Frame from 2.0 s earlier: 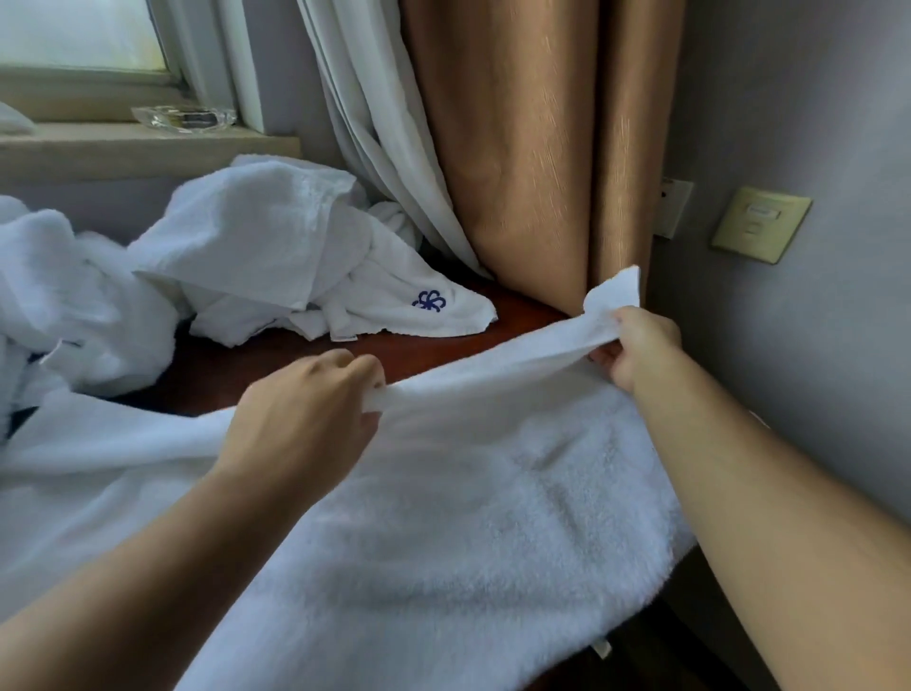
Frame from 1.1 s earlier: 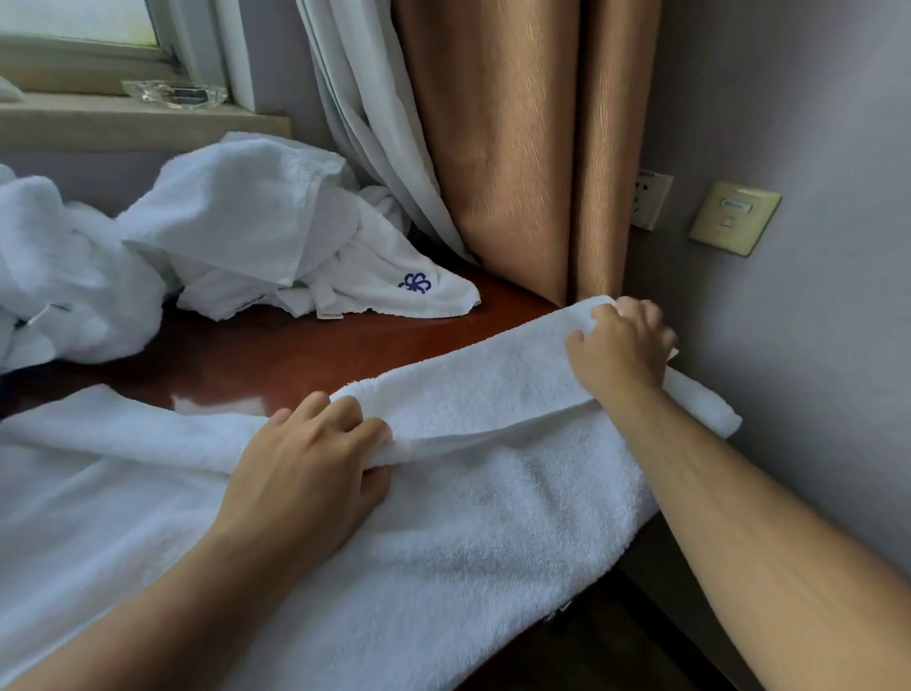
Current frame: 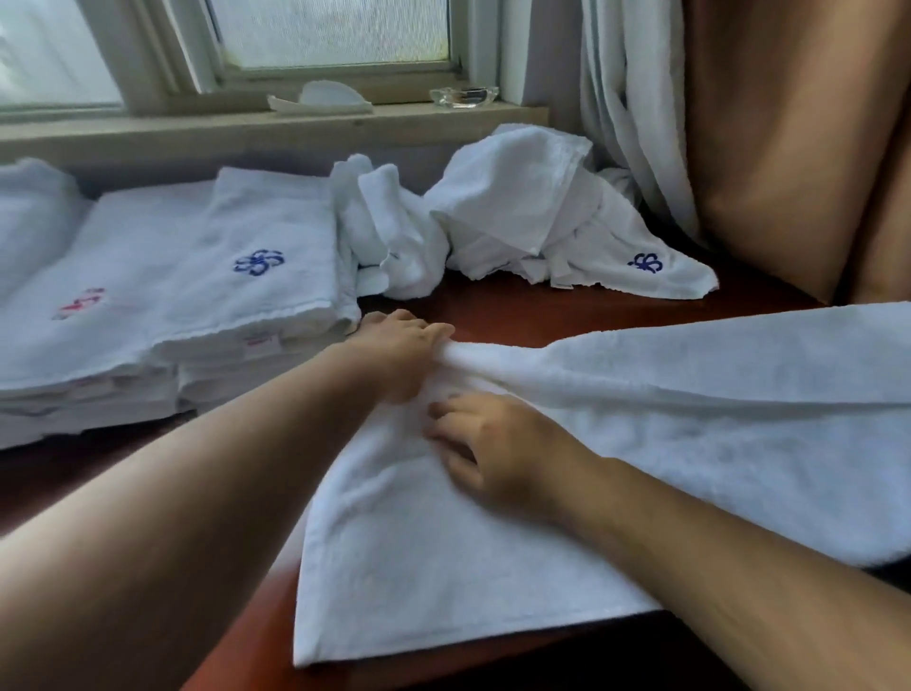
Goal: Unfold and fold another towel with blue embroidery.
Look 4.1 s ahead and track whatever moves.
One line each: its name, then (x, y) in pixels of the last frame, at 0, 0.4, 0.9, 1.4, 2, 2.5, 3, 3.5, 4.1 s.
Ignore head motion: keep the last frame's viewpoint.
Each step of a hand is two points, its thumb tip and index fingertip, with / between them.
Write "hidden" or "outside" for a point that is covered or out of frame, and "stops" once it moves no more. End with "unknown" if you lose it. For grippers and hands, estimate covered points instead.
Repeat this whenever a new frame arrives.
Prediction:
white towel with red flower embroidery: (683, 456) (696, 449) (682, 443) (657, 435) (661, 459) (677, 424) (679, 417) (678, 425) (664, 448)
left hand: (411, 373)/(448, 335) (427, 335)/(431, 304) (357, 389)/(398, 340) (312, 405)/(293, 410) (353, 394)/(369, 412) (319, 375)/(329, 384) (344, 396)/(354, 400) (325, 443)/(267, 417) (300, 432)/(250, 402)
right hand: (448, 445)/(438, 431) (455, 439)/(446, 413) (501, 325)/(484, 361) (460, 389)/(453, 352) (448, 471)/(450, 466) (510, 407)/(506, 398) (498, 408)/(509, 422) (485, 453)/(477, 424) (506, 461)/(479, 456)

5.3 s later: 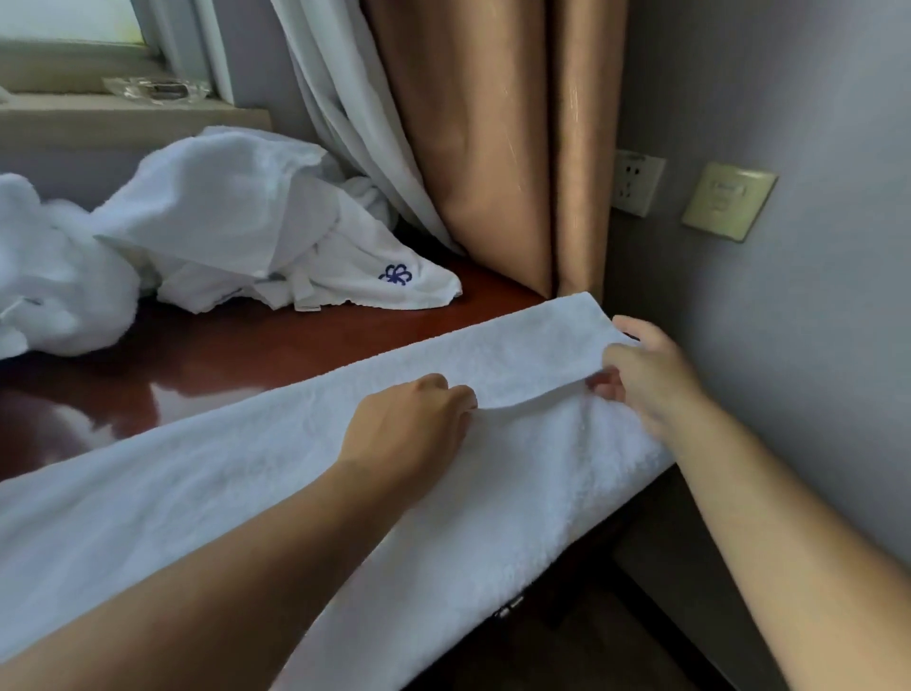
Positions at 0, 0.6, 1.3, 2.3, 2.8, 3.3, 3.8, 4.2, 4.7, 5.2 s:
white towel with red flower embroidery: (306, 456) (289, 482) (268, 482) (276, 439) (324, 469) (271, 508) (373, 434) (349, 433) (323, 439) (311, 468)
left hand: (466, 401)/(465, 406) (477, 425)/(482, 413) (464, 431)/(456, 378) (468, 438)/(469, 448) (379, 360)/(381, 377) (322, 405)/(329, 373) outside outside outside outside
right hand: (603, 354)/(596, 324) (627, 331)/(627, 320) (567, 332)/(561, 345) (676, 349)/(657, 318) (599, 292)/(598, 294) (512, 317)/(530, 302) (168, 534)/(163, 472) (131, 456)/(151, 446) (111, 469)/(132, 415) (48, 526)/(101, 454)

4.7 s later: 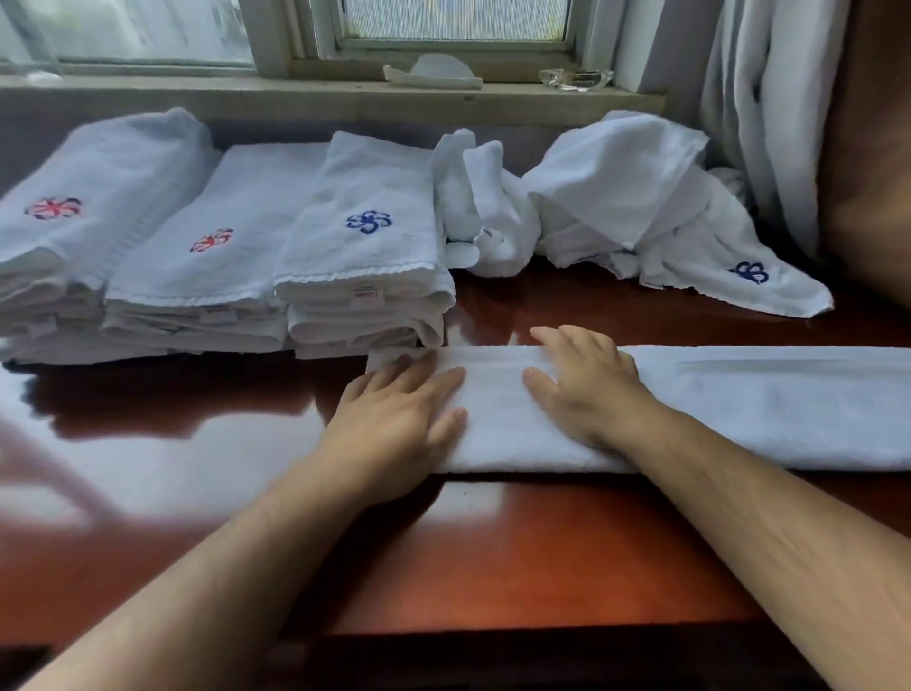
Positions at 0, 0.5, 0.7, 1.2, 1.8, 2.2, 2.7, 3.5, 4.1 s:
white towel with red flower embroidery: (719, 403) (707, 423) (710, 429) (715, 430) (752, 426) (755, 425) (773, 416) (779, 421) outside
left hand: (460, 409)/(461, 364) (398, 405)/(347, 402) (405, 409)/(368, 407) (407, 353)/(410, 364) (480, 302)/(505, 345) (534, 338)/(512, 385) (528, 313)/(558, 362) (605, 407)/(607, 357) (891, 342)/(882, 313)
right hand: (529, 365)/(536, 332) (503, 387)/(514, 352) (514, 386)/(518, 357) (521, 377)/(525, 381) (580, 298)/(479, 364) (580, 314)/(469, 383) (644, 277)/(531, 366) (705, 356)/(680, 366) outside

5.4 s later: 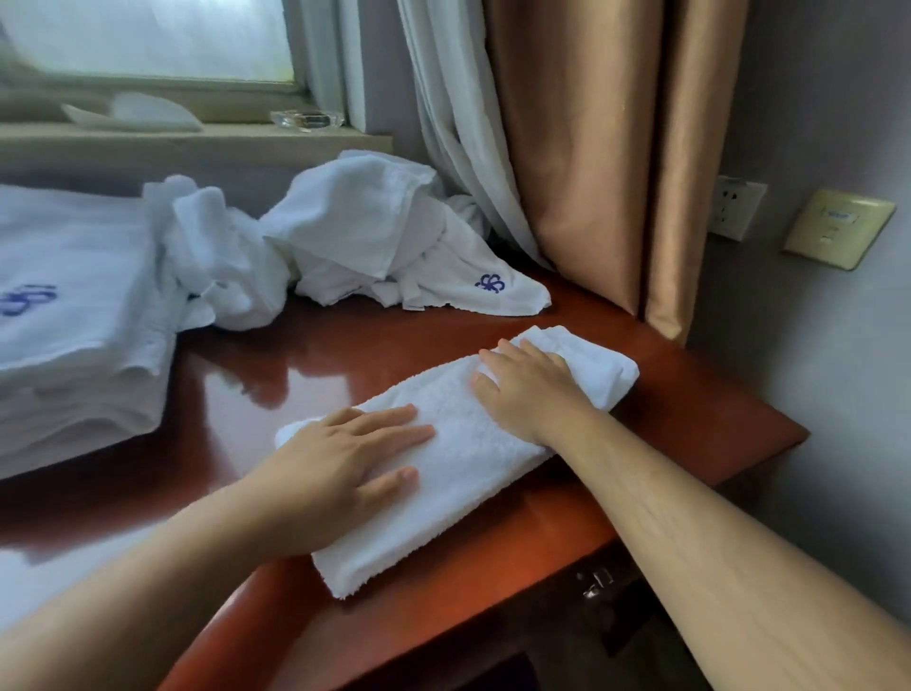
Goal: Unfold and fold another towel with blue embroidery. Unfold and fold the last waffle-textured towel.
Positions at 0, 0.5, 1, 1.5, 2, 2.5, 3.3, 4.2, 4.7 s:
white towel with red flower embroidery: (463, 442) (291, 479) (127, 564) outside outside outside outside outside outside
left hand: (415, 469)/(439, 425) (142, 565)/(191, 537) outside unknown
right hand: (479, 370)/(482, 348) (183, 600)/(191, 581) outside unknown

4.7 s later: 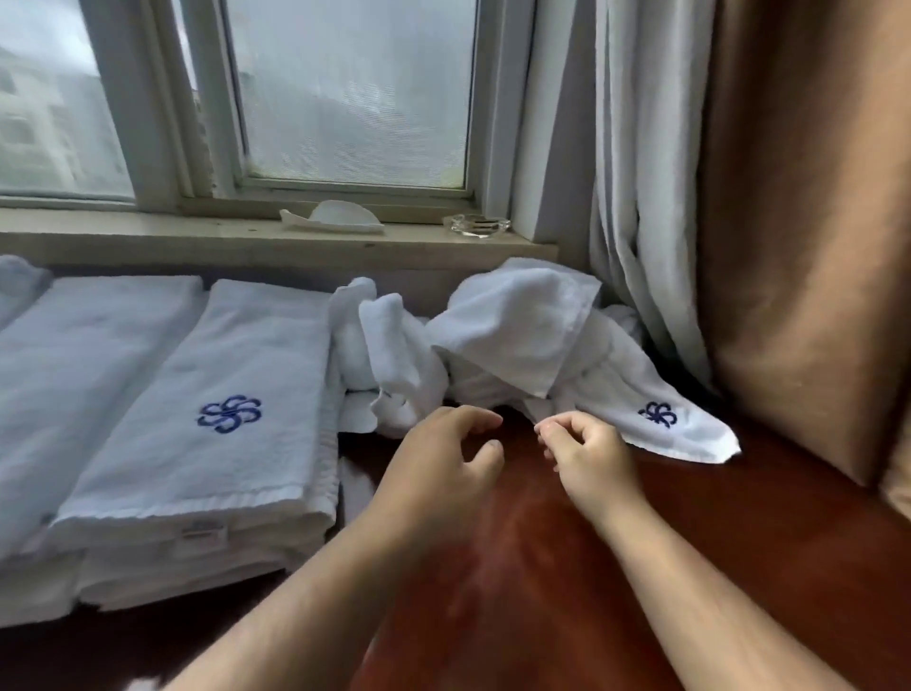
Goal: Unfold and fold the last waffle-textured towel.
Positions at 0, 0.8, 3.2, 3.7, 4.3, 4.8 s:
white waffle-textured towel: hidden hidden hidden (633, 501) (554, 591) outside
crumpled plain white towel: (520, 321) (520, 321) hidden (431, 314) stops
left hand: (498, 440)/(507, 414) (475, 445)/(483, 416) unknown
right hand: (540, 427)/(534, 438) (588, 404)/(575, 404) unknown

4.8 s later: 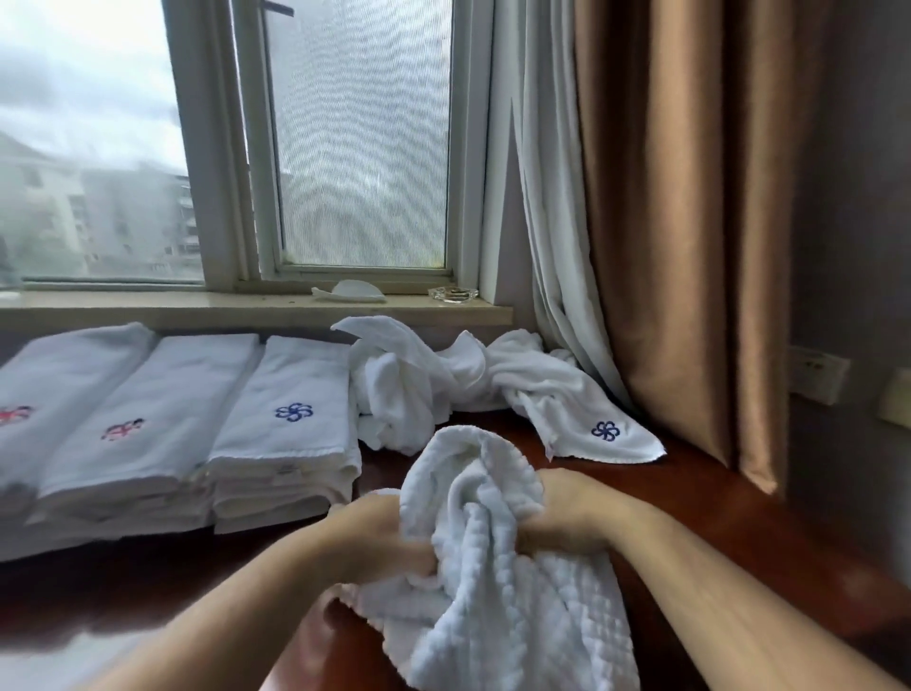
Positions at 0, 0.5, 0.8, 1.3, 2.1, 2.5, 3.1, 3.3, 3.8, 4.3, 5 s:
white waffle-textured towel: (484, 563) (467, 361) (439, 514) (495, 534) (491, 563) (486, 626) (500, 650) (495, 641) (468, 636) (472, 645) (517, 635)
left hand: (441, 556)/(429, 545) (347, 252)/(349, 266) (395, 465)/(386, 416) (419, 620)/(414, 513) (425, 581)/(429, 503) (367, 588)/(362, 575) (382, 590)/(368, 560) (348, 573)/(341, 561) (310, 556)/(284, 568) (354, 547)/(302, 567) (525, 546)/(515, 516)
right hand: (486, 537)/(505, 530) (583, 258)/(611, 259) (573, 454)/(578, 446) (586, 540)/(572, 536) (450, 503)/(456, 516) (452, 537)/(491, 542) (423, 563)/(471, 509) (411, 556)/(457, 505) (402, 532)/(453, 495) (401, 535)/(451, 493) (598, 499)/(631, 488)

